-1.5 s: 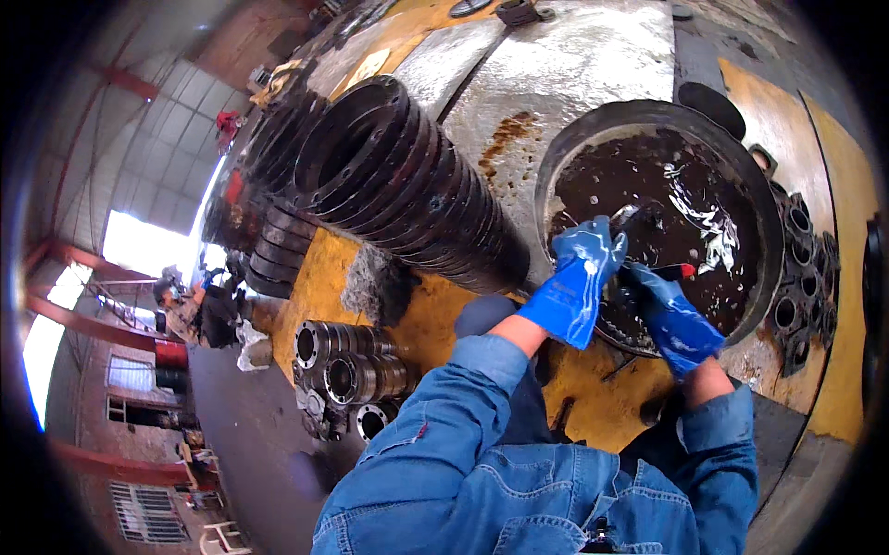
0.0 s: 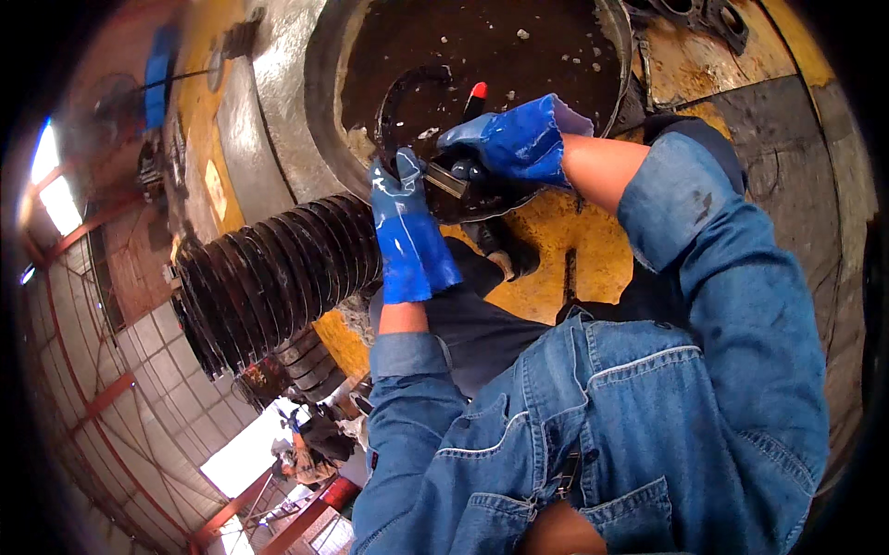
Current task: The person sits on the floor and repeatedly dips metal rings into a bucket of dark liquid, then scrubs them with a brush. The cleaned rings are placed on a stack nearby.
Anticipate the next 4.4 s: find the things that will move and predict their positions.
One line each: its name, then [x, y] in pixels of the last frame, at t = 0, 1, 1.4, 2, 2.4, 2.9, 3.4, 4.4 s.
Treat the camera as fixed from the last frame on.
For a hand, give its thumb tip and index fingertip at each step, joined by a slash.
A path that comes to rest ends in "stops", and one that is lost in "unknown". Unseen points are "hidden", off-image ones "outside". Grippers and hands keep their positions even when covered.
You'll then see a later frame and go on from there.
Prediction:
paintbrush with red-tipped black handle: [460, 142] [473, 140] [452, 149] [485, 159] [411, 106] [476, 121] [470, 136] [494, 20]
dark metal ring: [417, 125] [427, 123] [435, 116] [432, 122] [403, 131] [396, 121] [402, 121] [452, 102]
left hand: [403, 149]/[404, 155] [416, 146]/[410, 149] [426, 103]/[415, 121] [421, 121]/[419, 118] [388, 129]/[385, 123] [389, 123]/[385, 117] [396, 121]/[394, 116] [458, 139]/[452, 125]
right hand: [465, 162]/[443, 159] [469, 155]/[459, 158] [463, 173]/[471, 165] [481, 166]/[486, 157] [408, 100]/[383, 89] [457, 123]/[475, 123] [463, 150]/[477, 145] [461, 25]/[488, 31]

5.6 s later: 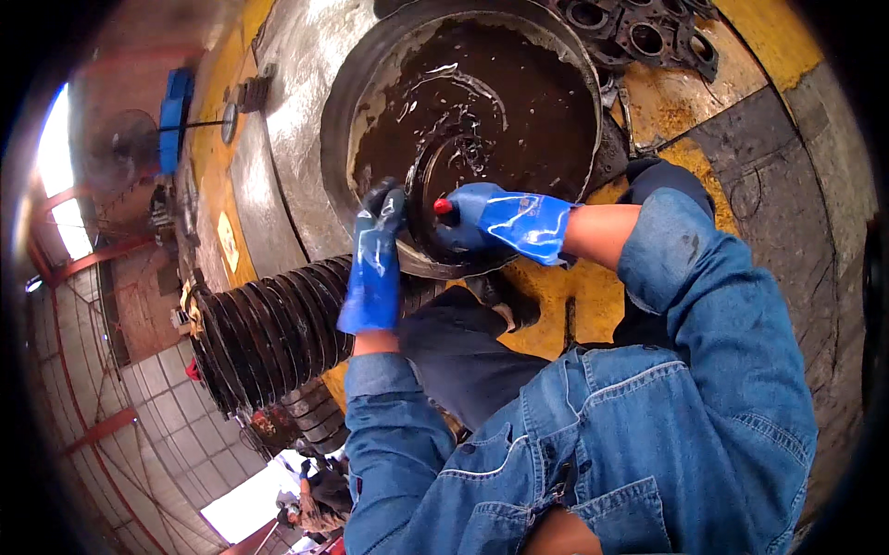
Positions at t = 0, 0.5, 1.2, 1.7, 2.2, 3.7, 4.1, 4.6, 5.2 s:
paintbrush with red-tipped black handle: [447, 218] [432, 187] [479, 104] [440, 105] [455, 260] [459, 168] [469, 184] [414, 152] [499, 174]
dark metal ring: [451, 191] [440, 188] [438, 184] [440, 187] [429, 204] [393, 201] [392, 198] [416, 200] [412, 197]
left hand: [389, 196]/[387, 182] [376, 188]/[411, 181] [376, 205]/[410, 197] [357, 203]/[390, 192] [346, 203]/[379, 192] [342, 201]/[365, 201] [332, 201]/[357, 200] [359, 198]/[380, 201] [404, 192]/[413, 196]
right hand: [436, 232]/[447, 225] [423, 199]/[416, 197] [464, 98]/[478, 109] [425, 108]/[437, 112] [457, 262]/[443, 257] [454, 172]/[443, 172] [452, 186]/[463, 189] [410, 152]/[387, 150] [486, 186]/[499, 181]

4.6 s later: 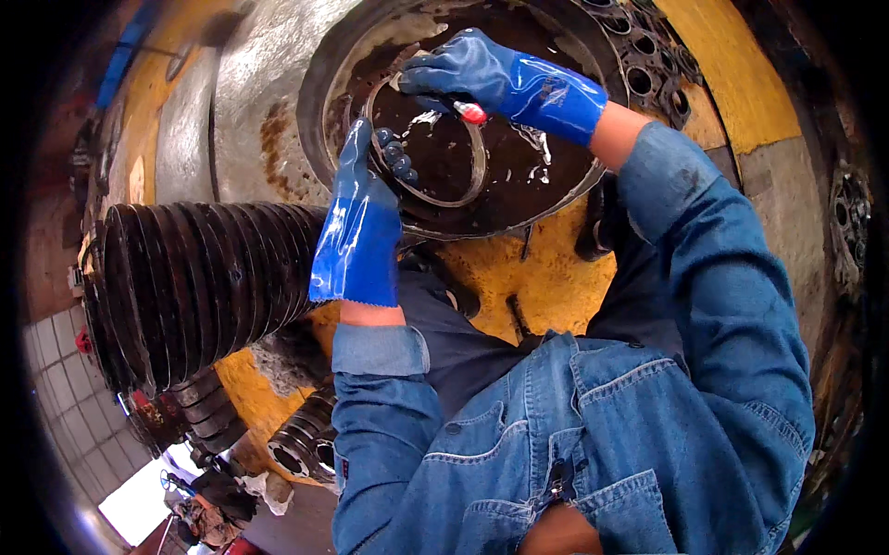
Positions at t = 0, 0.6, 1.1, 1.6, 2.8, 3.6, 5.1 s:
paintbrush with red-tipped black handle: [442, 92] [500, 148] [475, 83] [541, 86] [529, 80] [559, 48] [535, 70]
dark metal ring: [425, 142] [431, 134] [431, 140] [435, 128] [473, 157] hidden hidden
left hand: [361, 119]/[381, 132] [429, 123]/[428, 134] [452, 151]/[448, 137] [441, 144]/[433, 135] [531, 150]/[494, 151] unknown
right hand: [435, 90]/[414, 78] [487, 155]/[494, 155] [455, 79]/[459, 76] [519, 79]/[535, 90] [511, 89]/[505, 83] [535, 70]/[531, 67] [508, 87]/[500, 80]

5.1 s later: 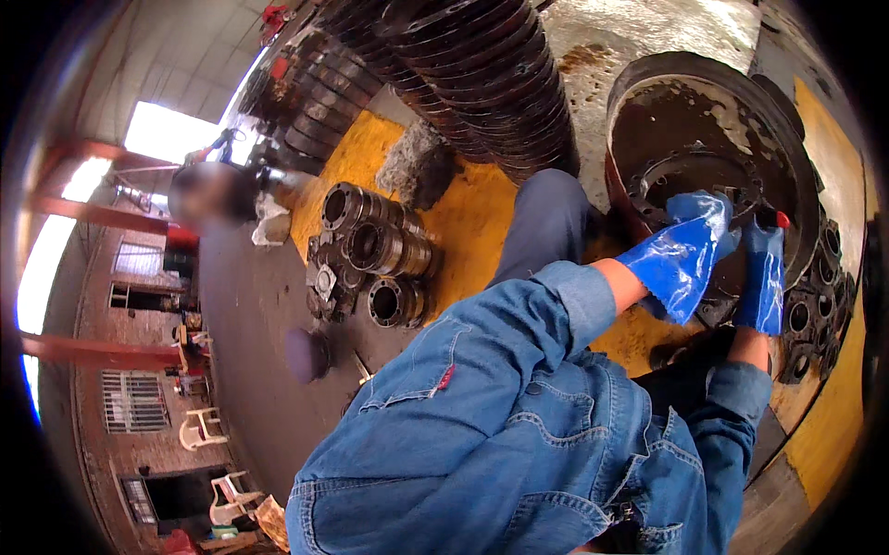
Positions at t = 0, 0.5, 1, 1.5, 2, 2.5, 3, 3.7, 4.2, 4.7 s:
paintbrush with red-tipped black handle: [764, 218] [755, 216] [751, 212] [751, 209] [746, 208] [753, 209] [748, 207] [735, 174] stops
dark metal ring: hidden [694, 193] [692, 194] [698, 191] [696, 193] [699, 191] [700, 190] [720, 179] [713, 173] [721, 183]
right hand: [742, 206]/[742, 199] [744, 200]/[745, 191] [737, 199]/[736, 192] [732, 197]/[733, 190] [732, 197]/[730, 192] [734, 194]/[732, 194] [731, 194]/[730, 196] [726, 187]/[727, 181] stops

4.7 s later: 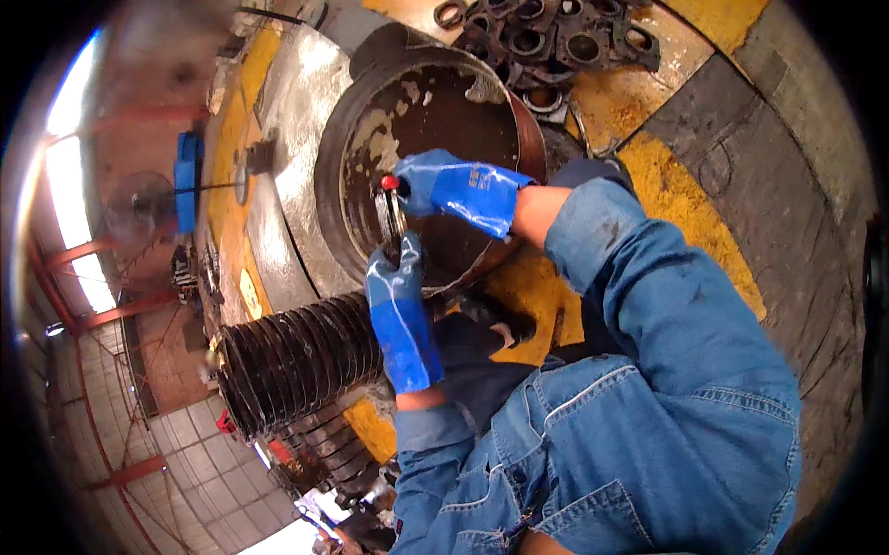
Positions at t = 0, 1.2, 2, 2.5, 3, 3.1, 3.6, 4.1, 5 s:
paintbrush with red-tipped black handle: [399, 186] [453, 146] [457, 148] [452, 152] [449, 156] [450, 151] [448, 146] [454, 147] [464, 111]
dark metal ring: [390, 222] [186, 357] [236, 383] [235, 381] [234, 379] [234, 378] [231, 374] [233, 383] [233, 383]
left hand: [405, 238]/[408, 247] [194, 362]/[187, 371] [251, 375]/[251, 383] [268, 373]/[253, 376] [268, 373]/[256, 373] [268, 373]/[257, 371] [263, 365]/[254, 370] [296, 328]/[287, 331] [420, 222]/[418, 220]
right hand: [403, 203]/[405, 195] [438, 145]/[435, 138] [442, 152]/[442, 146] [437, 159]/[437, 153] [435, 162]/[436, 157] [435, 162]/[436, 157] [432, 160]/[436, 155] [438, 153]/[441, 148] [441, 119]/[449, 117]

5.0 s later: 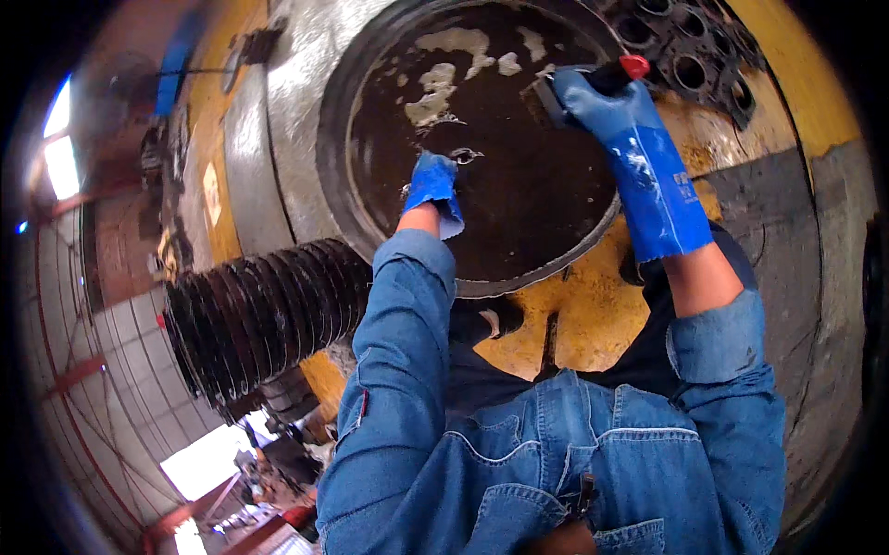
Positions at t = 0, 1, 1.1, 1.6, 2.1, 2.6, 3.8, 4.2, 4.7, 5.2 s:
paintbrush with red-tipped black handle: [586, 86] [578, 78] [585, 76] [590, 56] [546, 88] [490, 125] [463, 160] [485, 157] [473, 168] [468, 182]
dark metal ring: hidden hidden hidden [469, 164] [472, 187] [440, 161] [426, 157] [443, 153] [443, 161] [438, 167]
left hand: [448, 168]/[445, 164] [463, 159]/[459, 154] [466, 157]/[461, 152] [455, 157]/[452, 138] [429, 183]/[416, 174] [432, 192]/[415, 181] [418, 172]/[401, 162] [415, 178]/[399, 166] [414, 192]/[400, 180] [409, 196]/[397, 185]
right hand: [556, 81]/[561, 82] [546, 76]/[552, 88] [551, 75]/[557, 87] [554, 58]/[561, 69] [531, 94]/[539, 99] [477, 132]/[471, 127] [452, 153]/[437, 137] [482, 172]/[486, 158] [452, 182]/[443, 166] [447, 182]/[444, 181]

